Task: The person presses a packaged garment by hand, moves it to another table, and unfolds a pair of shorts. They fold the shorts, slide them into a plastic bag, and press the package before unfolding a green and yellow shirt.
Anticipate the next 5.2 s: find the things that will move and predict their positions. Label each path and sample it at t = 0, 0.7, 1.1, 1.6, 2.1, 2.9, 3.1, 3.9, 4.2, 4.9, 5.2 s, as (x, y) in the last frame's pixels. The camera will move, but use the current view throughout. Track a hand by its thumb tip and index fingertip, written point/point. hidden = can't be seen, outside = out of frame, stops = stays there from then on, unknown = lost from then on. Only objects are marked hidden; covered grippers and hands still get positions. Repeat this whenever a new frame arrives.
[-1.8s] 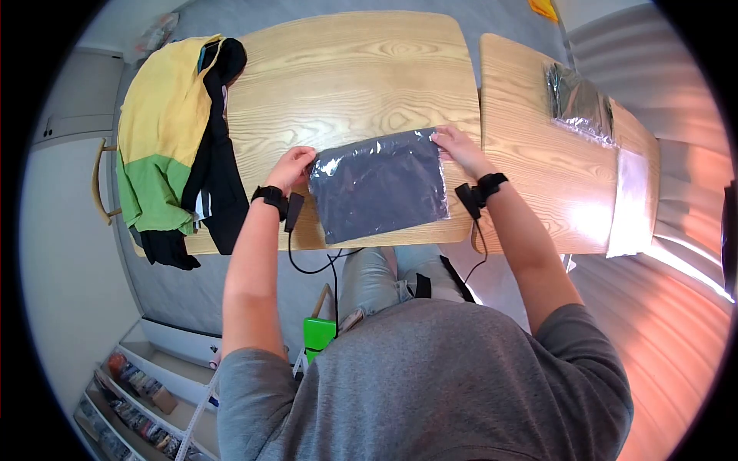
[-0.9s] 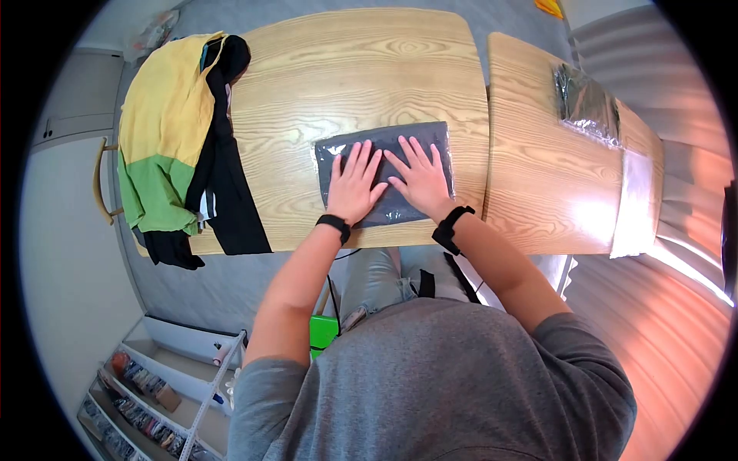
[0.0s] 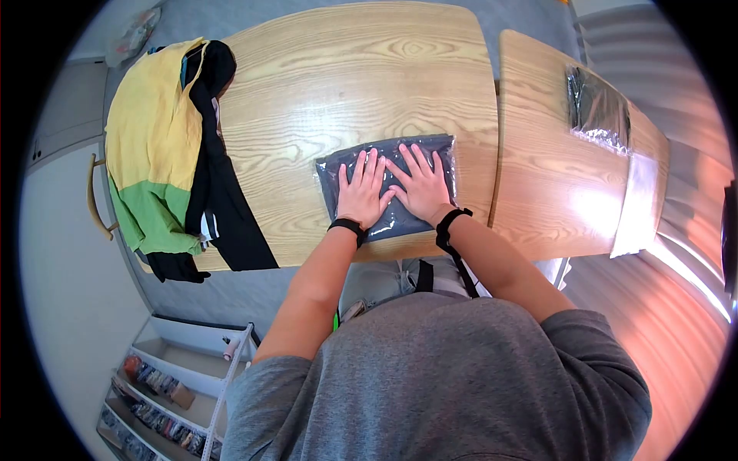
dark gray garment in clear plastic bag: (387, 184) (389, 187) (388, 187) (388, 187) (386, 184) (386, 185) (388, 189) (387, 186) (394, 197) (579, 177) (619, 129)
right hand: (392, 185)/(387, 157) (393, 202)/(389, 178) (391, 201)/(387, 177) (392, 203)/(387, 177) (390, 173)/(385, 146) (398, 175)/(395, 144) (446, 178)/(461, 155) (441, 189)/(447, 189) (451, 195)/(460, 194) (627, 197)/(623, 190) (660, 156)/(658, 148)

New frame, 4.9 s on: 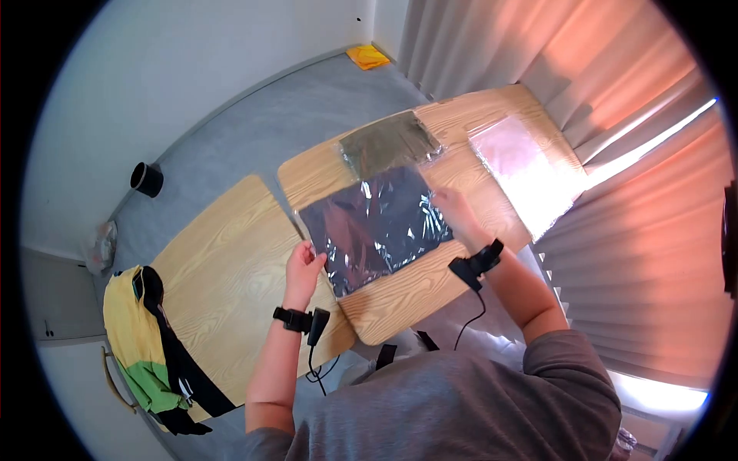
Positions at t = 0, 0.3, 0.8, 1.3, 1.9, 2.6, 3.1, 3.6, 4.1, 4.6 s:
dark gray garment in clear plastic bag: (375, 228) (393, 150) stops
green and yellow shirt: (135, 340) (135, 340) (135, 340) (135, 340) (135, 347) (156, 313) (315, 335) (241, 372) (243, 313) (215, 309)
left hand: (325, 253)/(319, 240) (349, 166)/(345, 158) (343, 168)/(328, 163) (238, 317)/(230, 309) (171, 389)/(159, 397) (171, 323)/(172, 308) (223, 403)/(223, 397) (151, 429)/(144, 416) (116, 335)/(117, 328) (141, 386)/(139, 378)
right hand: (429, 198)/(426, 195) (447, 120)/(444, 115) (415, 132)/(417, 117) (406, 165)/(405, 148) (352, 303)/(347, 291) (300, 347)/(302, 337) (363, 289)/(352, 290) (348, 274)/(345, 284) (276, 189)/(291, 205) (261, 243)/(268, 226)

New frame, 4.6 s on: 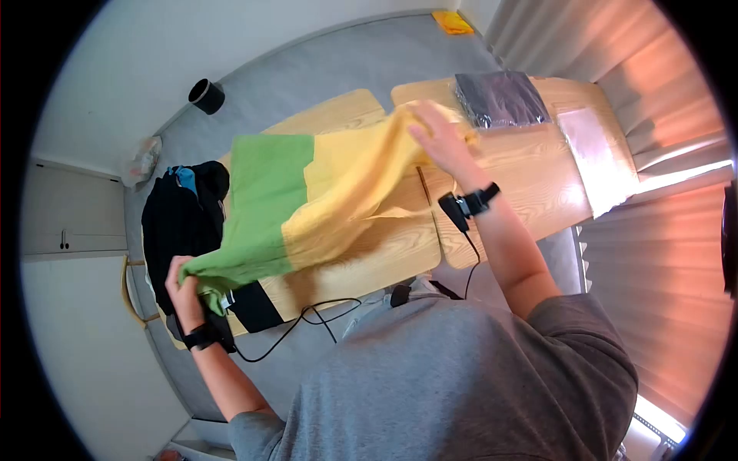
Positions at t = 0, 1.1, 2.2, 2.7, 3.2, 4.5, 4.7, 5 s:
green and yellow shirt: (317, 196) (327, 171) (380, 212) (383, 228) (381, 219) (360, 200) (358, 198) (353, 196)
left hand: (195, 271)/(197, 260) (235, 219)/(239, 219) (300, 306)/(297, 300) (296, 328)/(298, 320) (299, 320)/(303, 320) (254, 147)/(252, 150) (257, 149)/(252, 146) (273, 175)/(266, 161)
right hand: (419, 127)/(424, 116) (428, 96)/(421, 95) (492, 202)/(485, 201) (503, 220)/(501, 217) (504, 219)/(500, 209) (446, 129)/(448, 125) (435, 116)/(435, 107) (371, 116)/(371, 106)

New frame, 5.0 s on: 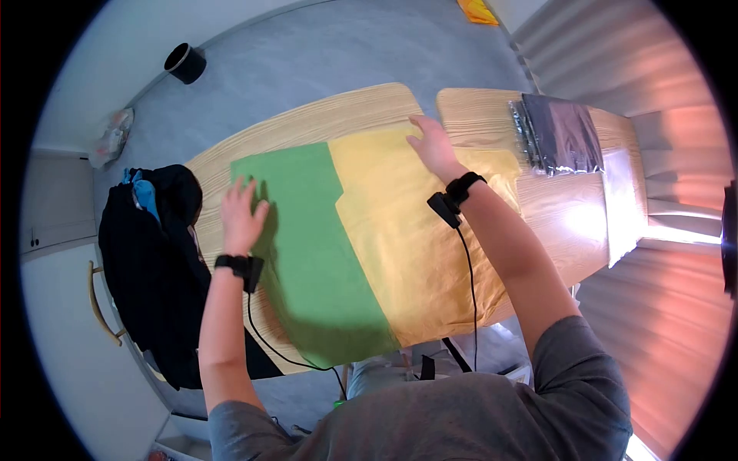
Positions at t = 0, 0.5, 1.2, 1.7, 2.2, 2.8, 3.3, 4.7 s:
green and yellow shirt: (375, 240) (373, 238) (385, 249) (394, 255) (399, 273) (388, 266) (379, 236) (375, 248)
left hand: (263, 202)/(252, 179) (277, 219)/(256, 187) (314, 367)/(311, 365) (313, 361)/(324, 348) (310, 388)/(312, 385) (263, 366)/(268, 361) (273, 313)/(255, 310) (240, 179)/(239, 162)
right hand: (411, 130)/(413, 116) (434, 156)/(435, 139) (520, 245)/(524, 252) (545, 233)/(535, 242) (524, 263)/(521, 262) (541, 239)/(542, 244) (532, 220)/(535, 216) (410, 154)/(413, 134)

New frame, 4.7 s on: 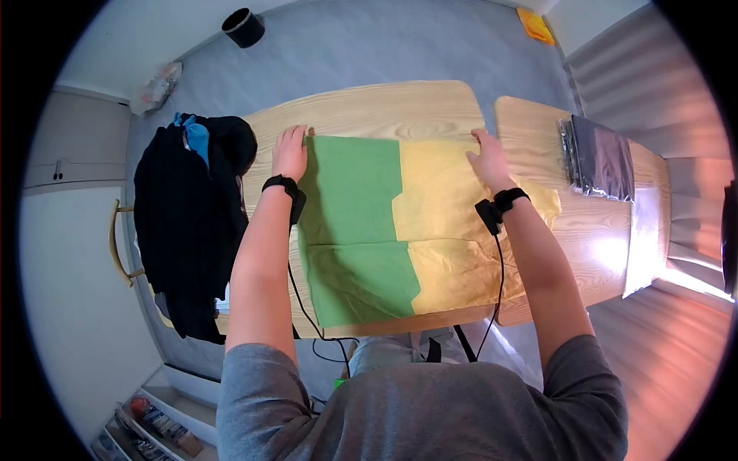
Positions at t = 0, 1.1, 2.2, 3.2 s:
green and yellow shirt: (421, 228) (439, 280) (454, 272) (436, 300)
left hand: (302, 140)/(305, 123) (324, 319)/(327, 303) (356, 313)/(352, 289) unknown
right hand: (468, 149)/(472, 131) (540, 251)/(544, 244) (566, 232)/(570, 239) (458, 311)/(468, 288)

